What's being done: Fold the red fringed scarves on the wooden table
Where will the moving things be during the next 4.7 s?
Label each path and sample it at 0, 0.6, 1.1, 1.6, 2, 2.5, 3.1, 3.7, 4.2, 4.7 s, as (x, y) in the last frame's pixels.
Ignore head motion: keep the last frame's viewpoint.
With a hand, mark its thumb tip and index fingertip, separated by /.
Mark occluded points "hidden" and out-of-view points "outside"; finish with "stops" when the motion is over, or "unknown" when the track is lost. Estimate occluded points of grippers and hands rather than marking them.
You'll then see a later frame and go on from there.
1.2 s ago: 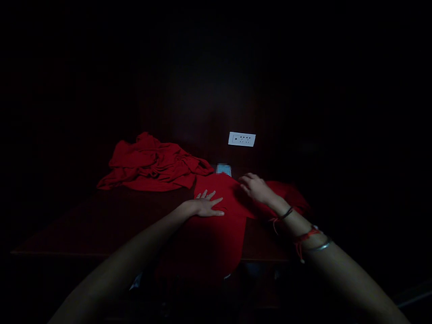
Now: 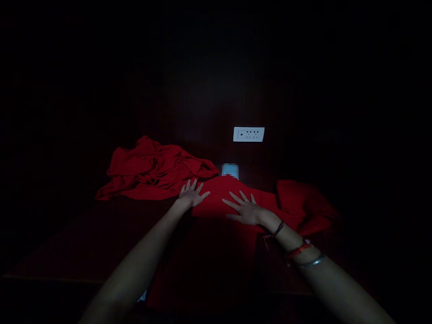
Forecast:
left hand: (210, 193)/(202, 184) (210, 217)/(212, 197) unknown
right hand: (226, 218)/(223, 200) (230, 227)/(220, 226) unknown

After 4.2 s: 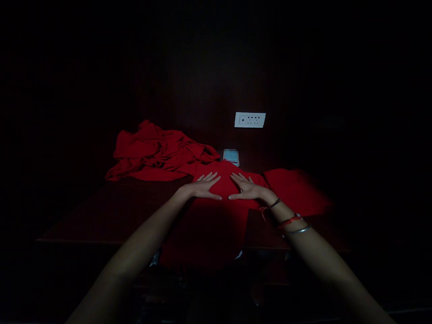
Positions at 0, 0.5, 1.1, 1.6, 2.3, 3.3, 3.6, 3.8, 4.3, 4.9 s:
right hand: (230, 200)/(231, 175) (248, 199)/(246, 184) (281, 190)/(279, 182) (234, 196)/(232, 183) (247, 192)/(246, 180) unknown

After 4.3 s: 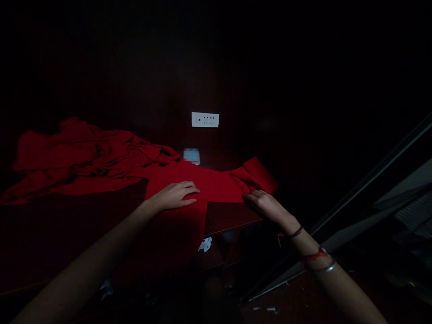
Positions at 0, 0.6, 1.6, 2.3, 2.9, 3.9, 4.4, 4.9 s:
red fringed scarf: (203, 188) (199, 185) (199, 186) (188, 187) (190, 189) (188, 185) (190, 189) (192, 193)
left hand: (195, 199)/(199, 193) (226, 191)/(229, 191) (230, 200)/(231, 199) unknown
right hand: (250, 202)/(243, 197) (246, 200)/(243, 189) (254, 200)/(252, 200) (256, 160)/(255, 152) (227, 197)/(222, 186) (228, 192)/(226, 192) (236, 202)/(228, 202) (211, 193)/(210, 182)

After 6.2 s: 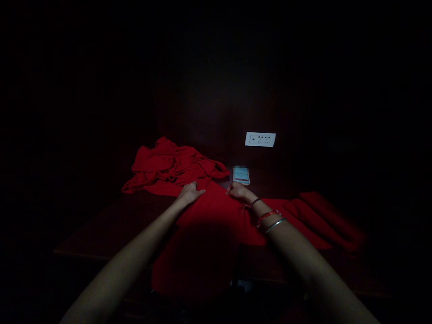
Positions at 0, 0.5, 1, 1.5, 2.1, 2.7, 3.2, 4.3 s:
red fringed scarf: (226, 218) (237, 213) (239, 216) (242, 214) (243, 215) (243, 214) (242, 211) (244, 216)
left hand: (203, 189)/(198, 186) (205, 186)/(205, 176) (226, 204)/(225, 193) (231, 207)/(233, 196) (233, 213)/(237, 204) (262, 236)/(265, 237) (259, 230)/(263, 231) (252, 215)/(249, 201)
right hand: (227, 193)/(228, 195) (251, 189)/(249, 188) (257, 199)/(253, 184) (274, 196)/(270, 191) (273, 234)/(264, 217) (299, 246)/(286, 237) (319, 234)/(305, 222) (306, 214)/(307, 200)

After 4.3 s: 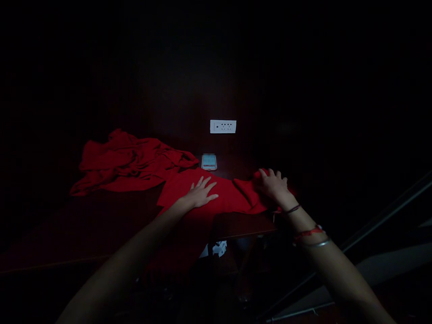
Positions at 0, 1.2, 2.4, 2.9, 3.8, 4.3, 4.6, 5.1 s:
red fringed scarf: (211, 196) (209, 196) (203, 199) (201, 197) (197, 199) (210, 196) (212, 195) (214, 195)
left hand: (216, 193)/(214, 183) (195, 184)/(193, 177) (175, 210)/(184, 209) (172, 188)/(167, 185) (167, 185)/(153, 170) (187, 176)/(184, 164) (202, 199)/(198, 183) (198, 204)/(197, 183)
right hand: (257, 185)/(258, 174) (237, 188)/(233, 185) (221, 210)/(219, 212) (209, 192)/(210, 182) (202, 183)/(203, 179) (220, 177)/(222, 172) (225, 178)/(225, 169) (234, 172)/(230, 166)

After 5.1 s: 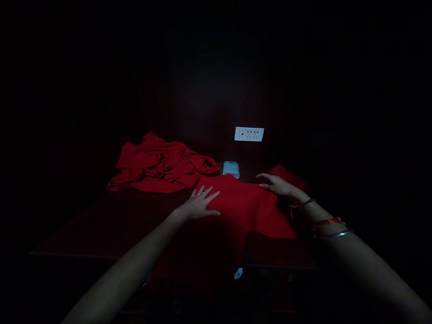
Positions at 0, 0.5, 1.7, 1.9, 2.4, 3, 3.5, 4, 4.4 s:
left hand: (219, 215)/(219, 192) (214, 221)/(217, 192) (214, 219)/(218, 194) (223, 208)/(222, 193) (219, 198)/(219, 187) (220, 210)/(223, 194) (209, 217)/(214, 197) (204, 209)/(214, 205) (199, 211)/(214, 205)

